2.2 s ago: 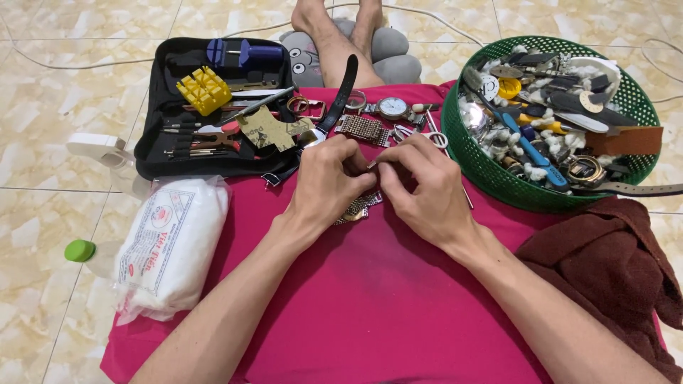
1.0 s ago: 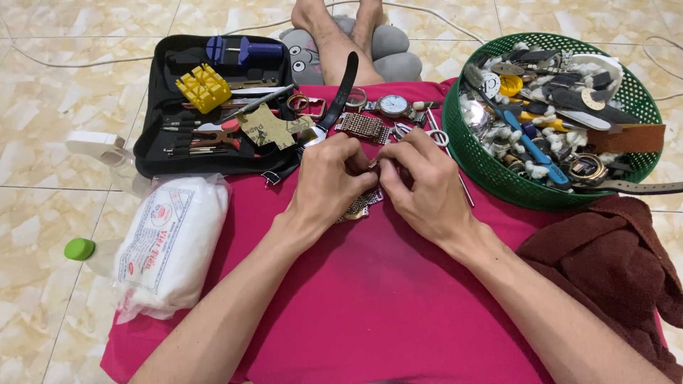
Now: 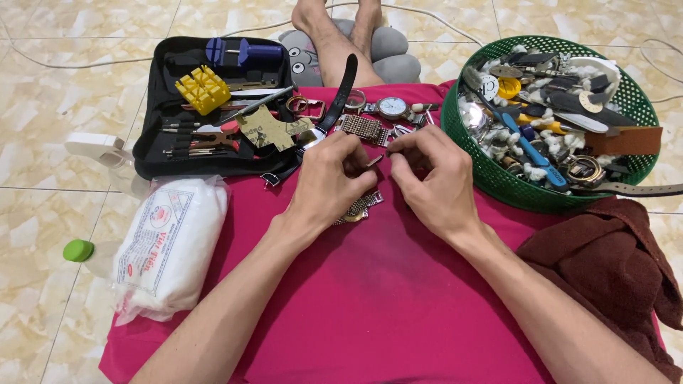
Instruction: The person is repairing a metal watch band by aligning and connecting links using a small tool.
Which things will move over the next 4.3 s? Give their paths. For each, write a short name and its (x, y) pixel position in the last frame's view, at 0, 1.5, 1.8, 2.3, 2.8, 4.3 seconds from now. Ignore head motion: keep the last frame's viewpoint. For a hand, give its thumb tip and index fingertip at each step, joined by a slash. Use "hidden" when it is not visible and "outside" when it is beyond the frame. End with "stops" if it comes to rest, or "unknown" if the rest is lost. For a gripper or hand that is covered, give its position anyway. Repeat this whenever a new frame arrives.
left hand: (370, 173)/(360, 164) (374, 169)/(377, 158) stops
right hand: (395, 154)/(393, 148) (393, 154)/(397, 150) (391, 160)/(400, 155) (389, 163)/(398, 157) (387, 166)/(394, 162) (395, 157)/(401, 152)

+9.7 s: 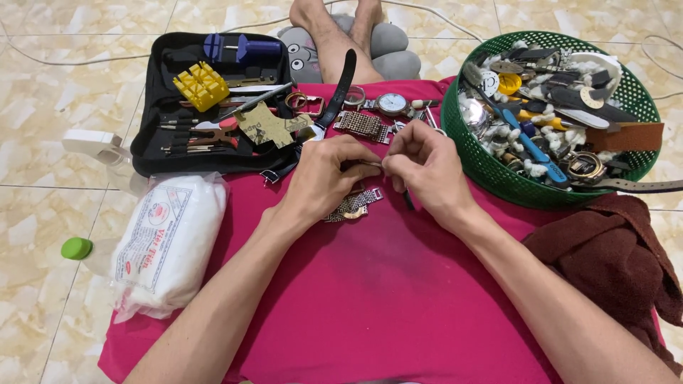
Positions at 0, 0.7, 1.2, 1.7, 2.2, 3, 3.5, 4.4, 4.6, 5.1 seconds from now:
small square metal watch part: (376, 164) (376, 163) (376, 164) (376, 163) (373, 153) (370, 166) (368, 175) (364, 154) stops
left hand: (373, 171)/(377, 158) (373, 171)/(378, 159) (373, 171)/(378, 158) (374, 168)/(381, 154) (371, 165)/(367, 147) (376, 177)/(363, 157) (375, 190)/(350, 162) (371, 171)/(355, 148) (363, 159)/(361, 149) (367, 162)/(366, 151)
right hand: (388, 161)/(393, 155) (392, 156)/(398, 152) (388, 162)/(394, 155) (394, 154)/(399, 150) (388, 155)/(390, 149) (386, 157)/(388, 151) (389, 158)/(384, 145) (398, 148)/(392, 134) (411, 155)/(404, 145) (414, 199)/(404, 184)

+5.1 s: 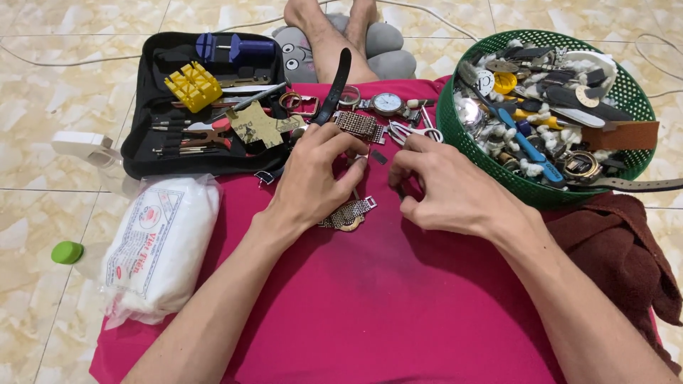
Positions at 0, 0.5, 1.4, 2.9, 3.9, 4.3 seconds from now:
narrow dark sandpaper strip: (401, 195) (378, 154) (368, 152) (364, 150) hidden hidden
small white-handled scissors: (414, 132) (411, 132) (406, 131) (423, 114) (368, 154) (366, 152)
metal tweezers: hidden hidden (403, 143) (400, 147) (409, 123) (409, 124)
left hand: (362, 163)/(361, 152) (375, 172)/(372, 148) (365, 159)/(365, 147) (363, 159)/(367, 136) (355, 152)/(358, 135) (353, 147)/(356, 132)
right hand: (410, 200)/(400, 185) (387, 154)/(385, 146) (414, 155)/(416, 138) (423, 129)/(414, 123) (399, 151)/(406, 148) (418, 159)/(410, 141)

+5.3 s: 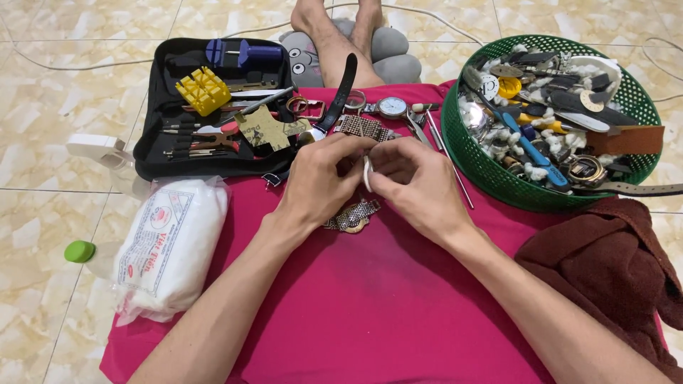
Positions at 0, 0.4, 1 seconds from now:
small white-handled scissors: (368, 172) (383, 158) (379, 162)
left hand: (365, 162)/(372, 140) (356, 138)/(356, 129) (347, 131)/(351, 121)
right hand: (368, 174)/(372, 154) (391, 170)/(382, 140) (393, 166)/(378, 148)

